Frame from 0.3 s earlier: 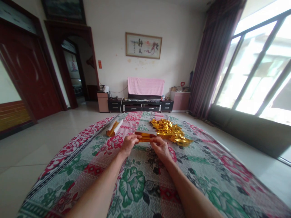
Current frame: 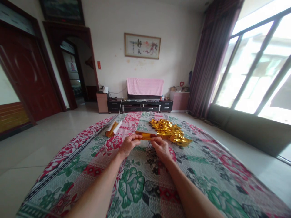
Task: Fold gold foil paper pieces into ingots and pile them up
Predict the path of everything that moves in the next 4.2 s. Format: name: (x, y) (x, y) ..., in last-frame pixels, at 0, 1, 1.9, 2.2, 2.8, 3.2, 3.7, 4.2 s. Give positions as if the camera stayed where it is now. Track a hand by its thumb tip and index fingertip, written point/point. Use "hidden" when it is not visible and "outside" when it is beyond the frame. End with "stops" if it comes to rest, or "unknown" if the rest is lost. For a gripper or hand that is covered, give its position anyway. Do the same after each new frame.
left hand: (140, 142)/(142, 137) (140, 140)/(141, 140) (140, 141)/(141, 141) (141, 140)/(141, 139) (141, 139)/(139, 136) (141, 136)/(136, 129) (140, 135)/(139, 136) (145, 138)/(145, 135)

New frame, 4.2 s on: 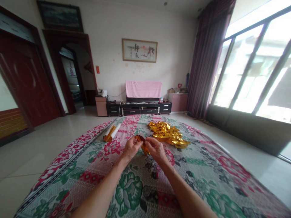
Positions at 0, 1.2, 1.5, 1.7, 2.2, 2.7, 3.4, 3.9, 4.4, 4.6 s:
left hand: (143, 141)/(142, 139) (141, 141)/(142, 136) (142, 141)/(142, 136) (142, 141)/(142, 136) (138, 137)/(139, 137) stops
right hand: (146, 142)/(145, 141) (143, 147)/(143, 141) (140, 149)/(141, 142) (141, 149)/(140, 144) (141, 150)/(140, 148) (142, 149)/(142, 150) (141, 151)/(139, 148) stops

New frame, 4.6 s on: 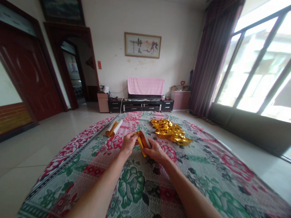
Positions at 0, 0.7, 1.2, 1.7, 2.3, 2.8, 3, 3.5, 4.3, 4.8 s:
gold foil paper sheet: (143, 140) (143, 141) (142, 142) (143, 142) (142, 143) (145, 142) (146, 143) (146, 143) (147, 143) (147, 146)
left hand: (140, 134)/(140, 135) (140, 134)/(140, 136) (138, 135)/(139, 136) (138, 135)/(139, 136) (137, 137)/(135, 132) (142, 137)/(142, 132) (143, 138)/(144, 133) (142, 138)/(143, 138) (144, 145)/(143, 141) (144, 146)/(143, 141)
right hand: (144, 149)/(143, 145) (144, 149)/(142, 144) (144, 149)/(143, 146) (144, 149)/(145, 147) (145, 149)/(142, 144) (147, 147)/(146, 138) (148, 149)/(146, 138) (148, 150)/(146, 142) (147, 150)/(145, 151) (155, 147)/(149, 145)

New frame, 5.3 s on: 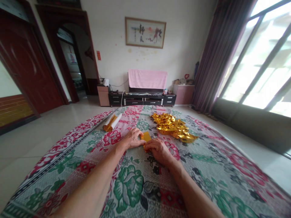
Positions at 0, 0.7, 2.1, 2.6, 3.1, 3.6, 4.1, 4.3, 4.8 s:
left hand: (144, 142)/(143, 136) (144, 141)/(143, 137) (141, 136)/(142, 136) (140, 134)/(141, 134) (141, 133)/(141, 134) (140, 132)/(141, 132) (142, 136)/(140, 131) stops
right hand: (152, 147)/(145, 151) (152, 150)/(146, 155) (145, 148)/(141, 150) (146, 148)/(141, 149) (146, 147)/(141, 150) (146, 147)/(141, 149) (146, 147)/(141, 149) (146, 148)/(141, 149) (148, 153)/(142, 155)

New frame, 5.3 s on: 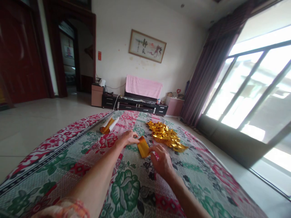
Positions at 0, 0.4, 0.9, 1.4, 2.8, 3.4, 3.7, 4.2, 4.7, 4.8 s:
gold foil paper sheet: (144, 147) (142, 147) (142, 146) (145, 141) (144, 140) (144, 141) (145, 141) (146, 143) (143, 145) (143, 145)
left hand: (138, 142)/(138, 138) (138, 142)/(138, 138) (140, 141)/(139, 138) (142, 135)/(140, 134) (144, 135)/(144, 132) (146, 136)/(147, 133) (148, 136)/(150, 134) (150, 128)/(150, 134) (147, 136)/(145, 135) (146, 137)/(145, 136)
right hand: (152, 153)/(148, 151) (145, 151)/(145, 147) (146, 150)/(145, 143) (150, 146)/(149, 138) (155, 140)/(157, 137) (150, 144)/(151, 140) (149, 143)/(150, 140) (150, 144)/(150, 141) (151, 144)/(148, 143) (150, 144)/(148, 143)

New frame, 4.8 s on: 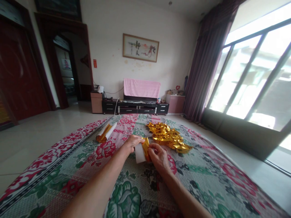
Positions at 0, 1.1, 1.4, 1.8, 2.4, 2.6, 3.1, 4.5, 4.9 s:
gold foil paper sheet: (142, 151) (139, 153) (139, 154) (140, 155) (140, 157) (140, 157) (142, 157) (140, 152) (140, 152)
left hand: (145, 141)/(144, 140) (143, 145)/(143, 136) (143, 145)/(144, 143) (144, 146)/(144, 148) (146, 146)/(144, 150) (148, 146)/(145, 150) (149, 148)/(146, 150) (137, 139)/(138, 141) (135, 144)/(133, 144)
right hand: (150, 149)/(148, 147) (145, 155)/(141, 156) (145, 156)/(141, 157) (145, 156)/(143, 157) (145, 157)/(144, 161) (145, 157)/(145, 162) (146, 158)/(148, 167) (144, 162)/(140, 165) (145, 157)/(141, 157)

